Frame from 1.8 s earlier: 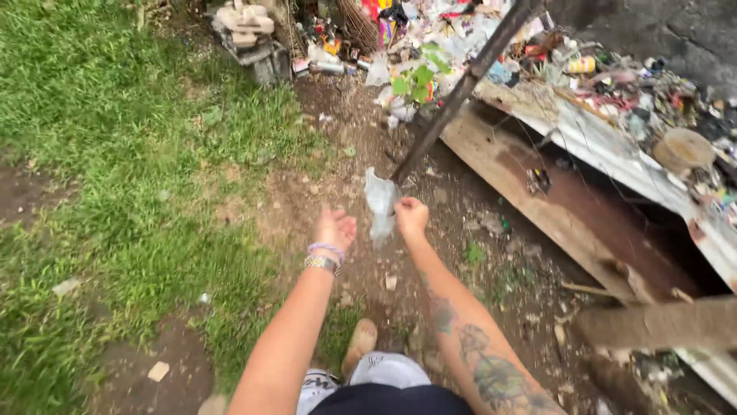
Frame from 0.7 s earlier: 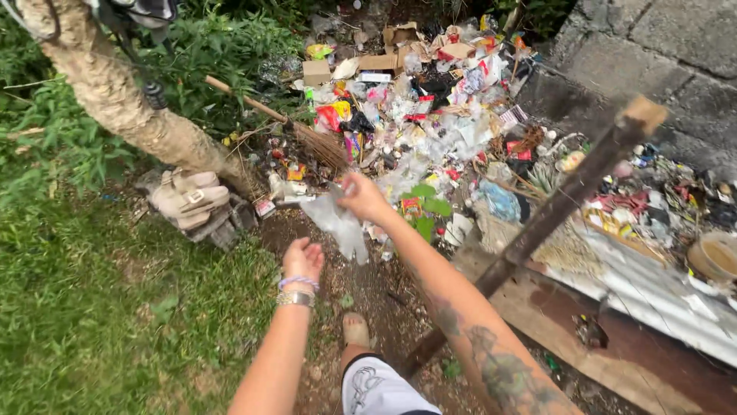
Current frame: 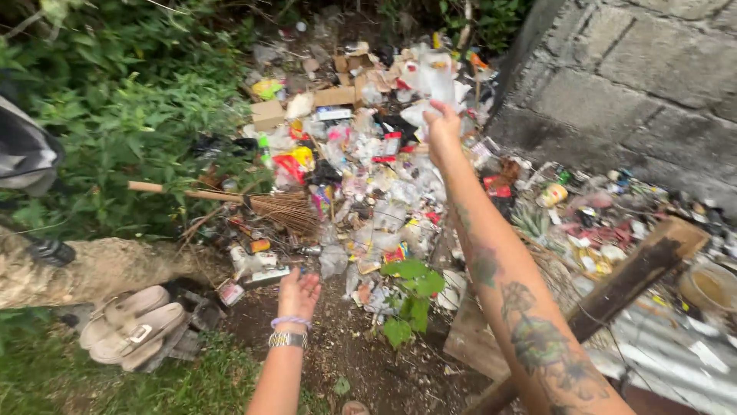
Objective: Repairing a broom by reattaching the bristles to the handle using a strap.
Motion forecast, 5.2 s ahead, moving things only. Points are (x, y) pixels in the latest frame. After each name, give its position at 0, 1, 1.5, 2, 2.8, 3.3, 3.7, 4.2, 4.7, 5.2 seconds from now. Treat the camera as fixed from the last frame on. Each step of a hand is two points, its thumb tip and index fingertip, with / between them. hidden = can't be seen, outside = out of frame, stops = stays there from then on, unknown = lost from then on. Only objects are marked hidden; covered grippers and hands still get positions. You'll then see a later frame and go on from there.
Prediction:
stick broom with wooden handle: (253, 202) (253, 202) (253, 202) (253, 202) (253, 202) (253, 202) (253, 202) (253, 202) (259, 205) (274, 193)
black rubber strap: (246, 201) (246, 201) (246, 201) (246, 201) (246, 201) (246, 201) (246, 201) (246, 201) (255, 197) (267, 182)
left hand: (295, 269)/(298, 270) outside outside outside (277, 369)/(281, 366) (273, 291)/(277, 291) (281, 248)/(281, 247) (244, 217)/(246, 217) (160, 181)/(128, 186) (204, 157)/(194, 149)
right hand: (426, 114)/(429, 102) outside outside outside (316, 373)/(321, 341) (304, 277)/(306, 258) (310, 252)/(312, 230) (258, 205)/(265, 188) (282, 225)/(290, 215) (274, 227)/(279, 218)

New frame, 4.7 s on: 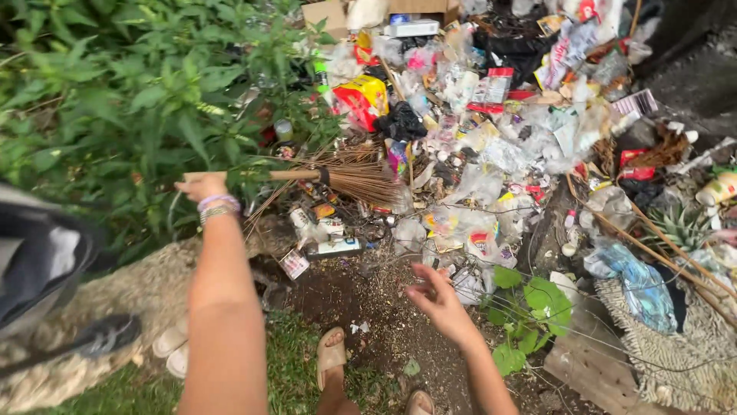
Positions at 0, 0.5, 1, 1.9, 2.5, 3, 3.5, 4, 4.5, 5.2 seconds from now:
stick broom with wooden handle: (322, 175) (349, 172) (381, 157) (382, 186) (458, 217) (528, 265) (473, 271) (539, 297) (556, 395) (536, 397)
black rubber strap: (325, 175) (353, 173) (383, 160) (383, 192) (479, 247) (539, 291) (480, 299) (521, 323) outside outside
left hand: (211, 172)/(169, 180) (280, 158)/(265, 147) (380, 131)/(366, 118) outside (455, 255)/(434, 238) (331, 258)/(334, 248) (507, 271)/(489, 219) outside/(551, 313) outside outside
right hand: (409, 293)/(412, 265) (400, 299)/(400, 274) (412, 315)/(413, 294) (391, 177)/(365, 198) (501, 331)/(506, 284) (557, 362)/(565, 328) (476, 349)/(495, 306) (597, 399)/(589, 362) outside outside

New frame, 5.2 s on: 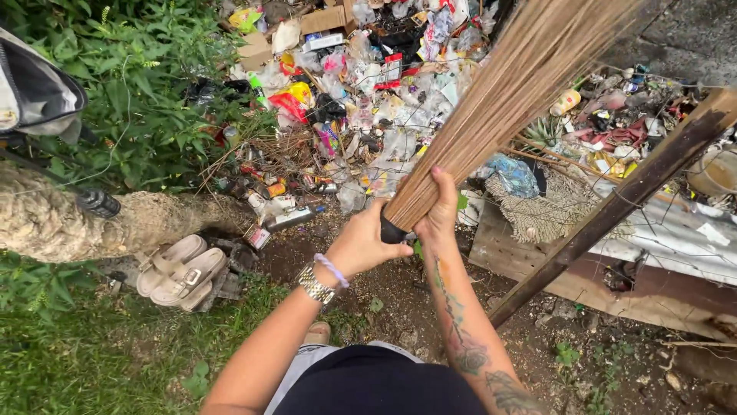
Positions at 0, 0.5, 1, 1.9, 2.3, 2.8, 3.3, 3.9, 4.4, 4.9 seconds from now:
stick broom with wooden handle: (404, 213) (384, 197) (379, 192) (302, 234) (307, 211) (311, 207) (338, 211) (316, 172) (285, 154) (320, 128)
black rubber strap: (393, 231) (373, 213) (367, 205) (290, 250) (293, 237) (298, 218) (329, 226) (306, 190) (276, 169) (316, 140)
left hand: (411, 252)/(389, 202) (383, 228)/(375, 168) (359, 227)/(358, 240) (298, 271)/(293, 243) (323, 240)/(309, 182) (312, 238)/(297, 167) (319, 249)/(311, 252) (305, 211)/(299, 213) (288, 198)/(277, 190) (303, 227)/(290, 222)
right hand: (437, 168)/(422, 164) (419, 156)/(406, 153) (413, 144)/(402, 137) (381, 126)/(378, 121) (394, 131)/(389, 109) (339, 146)/(371, 129) (374, 142)/(386, 138) (323, 166)/(309, 162) (270, 151)/(281, 146) (317, 123)/(322, 121)

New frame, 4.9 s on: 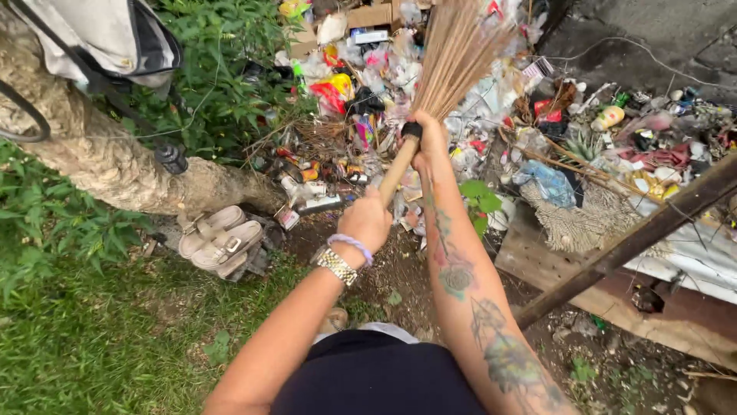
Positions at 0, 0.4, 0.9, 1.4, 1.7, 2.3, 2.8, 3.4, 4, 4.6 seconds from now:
stick broom with wooden handle: (418, 120) (432, 125) (396, 139) (445, 97) (440, 102) (425, 129) (433, 196) (462, 233) (458, 234) (461, 134)
black rubber strap: (411, 131) (420, 141) (387, 155) (441, 100) (433, 119) (422, 144) (437, 213) (460, 250) (455, 249) (452, 149)
left hand: (390, 213)/(376, 206) (381, 219)/(367, 218) (358, 226)/(347, 216) (380, 181)/(371, 165) (390, 213)/(395, 190) (384, 182)/(361, 137) (429, 124)/(384, 95) (499, 159)/(456, 119) (491, 161)/(451, 135) (462, 168)/(448, 146)
right hand: (411, 116)/(414, 115) (434, 96)/(428, 99) (391, 114)/(391, 114) (447, 77)/(444, 83) (438, 104)/(433, 102) (408, 148)/(407, 138) (419, 220)/(431, 183) (450, 203)/(466, 172) (439, 192)/(475, 165) (473, 86)/(499, 63)

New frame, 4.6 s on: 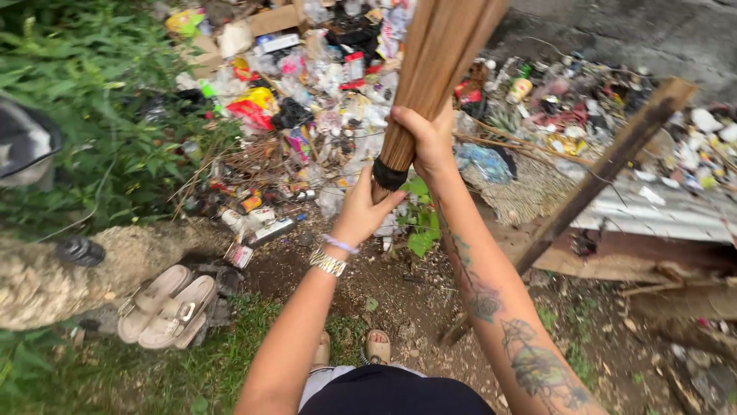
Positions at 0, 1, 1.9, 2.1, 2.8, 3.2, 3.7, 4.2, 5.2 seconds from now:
stick broom with wooden handle: (395, 159) (376, 361) outside outside outside outside outside outside outside
black rubber strap: (389, 175) (349, 363) outside outside outside outside outside outside outside
left hand: (404, 192)/(384, 169) (348, 378)/(347, 362) outside outside outside outside outside outside outside
right hand: (395, 112)/(414, 80) (437, 369)/(420, 353) outside outside outside outside outside outside outside

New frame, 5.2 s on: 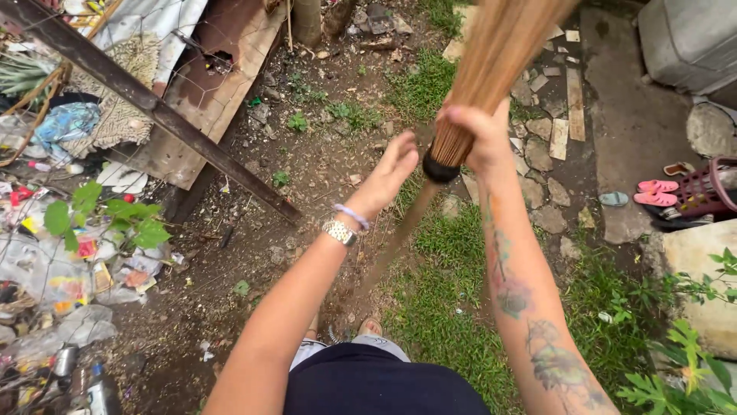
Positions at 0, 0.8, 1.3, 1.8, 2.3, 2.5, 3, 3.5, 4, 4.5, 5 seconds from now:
stick broom with wooden handle: (447, 156) (457, 190) (456, 194) (442, 187) (426, 197) (422, 196) (423, 190) (417, 203) (426, 200) (420, 201) (419, 199)
black rubber strap: (440, 168) (446, 199) (444, 204) (428, 196) (414, 210) (411, 209) (412, 199) (402, 217) (414, 211) (405, 217) (406, 212)
left hand: (415, 157)/(403, 129) (428, 189)/(430, 181) (436, 207)/(427, 190) (439, 200)/(405, 202) (404, 206)/(392, 213) (399, 205)/(393, 212) (408, 236)/(398, 239) (394, 227)/(403, 227) (386, 207)/(394, 205) (392, 228)/(406, 228) (404, 214)/(397, 184)
right hand: (448, 117)/(449, 92) (510, 159)/(489, 114) (504, 163)/(482, 119) (480, 154)/(470, 119) (447, 170)/(448, 139) (434, 167)/(431, 147) (451, 155)/(445, 154) (447, 164)/(442, 140) (445, 164)/(438, 156) (448, 165)/(441, 142) (443, 162)/(429, 152)

